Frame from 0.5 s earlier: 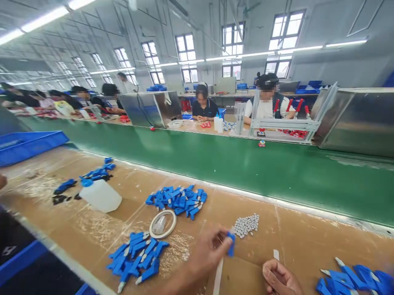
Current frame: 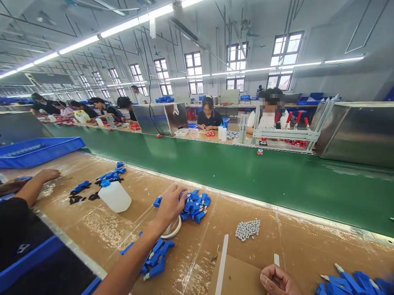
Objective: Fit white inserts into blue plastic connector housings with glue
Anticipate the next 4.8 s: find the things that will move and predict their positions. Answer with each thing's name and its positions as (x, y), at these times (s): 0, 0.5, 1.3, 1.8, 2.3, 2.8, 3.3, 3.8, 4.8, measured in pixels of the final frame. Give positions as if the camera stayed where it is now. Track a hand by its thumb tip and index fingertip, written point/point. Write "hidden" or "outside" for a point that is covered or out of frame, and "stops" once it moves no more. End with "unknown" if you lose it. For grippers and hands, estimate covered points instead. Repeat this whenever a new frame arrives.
blue connector housing with white tip: (392, 219) (392, 219) (392, 219) (372, 220) (331, 205) (233, 251) (222, 240) (221, 237) (223, 247)
left hand: (187, 193)/(189, 193) (185, 193)/(184, 189) (242, 257)/(244, 263) unknown

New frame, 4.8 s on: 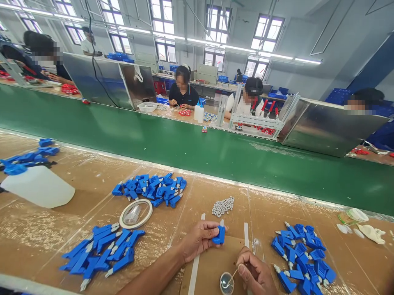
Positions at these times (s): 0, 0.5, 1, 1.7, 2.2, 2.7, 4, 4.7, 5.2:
blue connector housing with white tip: (219, 234) (228, 246) (228, 245) (227, 246) (227, 247) (225, 243) (221, 237) (225, 234) (226, 234)
thin wooden glue stick: (233, 276) (241, 254) (240, 245) (240, 247) (248, 249) (227, 280) hidden hidden hidden
left hand: (221, 230)/(226, 232) (230, 244)/(230, 249) (229, 245)/(229, 249) (229, 246)/(230, 250) (227, 247)/(230, 250) (225, 244)/(227, 244) (224, 236)/(226, 238) stops
right hand: (240, 263)/(237, 274) (253, 249)/(245, 253) (250, 245)/(243, 248) (248, 247)/(242, 254) (261, 247)/(253, 256) (240, 270)/(229, 264) (240, 229)/(238, 233) (234, 235)/(233, 240) (232, 235)/(230, 243)

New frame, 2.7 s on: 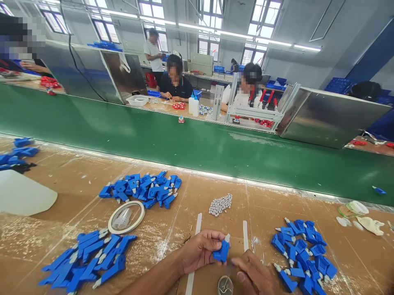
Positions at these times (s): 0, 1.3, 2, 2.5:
blue connector housing with white tip: (222, 250) (221, 242) stops
left hand: (224, 246)/(226, 246) (222, 238)/(224, 239) stops
right hand: (239, 273)/(228, 267) (239, 230)/(237, 233) (233, 237)/(231, 241) (230, 237)/(229, 244)

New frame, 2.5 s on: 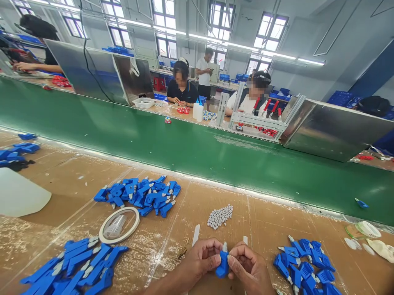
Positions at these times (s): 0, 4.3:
blue connector housing with white tip: (222, 262) (225, 292)
left hand: (222, 260)/(225, 260) (224, 294)/(227, 274)
right hand: (230, 256)/(227, 264) (250, 294)/(239, 279)

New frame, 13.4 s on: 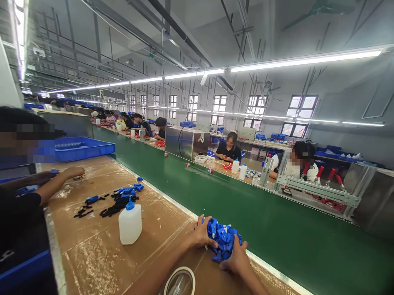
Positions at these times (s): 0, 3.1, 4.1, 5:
left hand: (217, 251)/(210, 219) outside outside outside

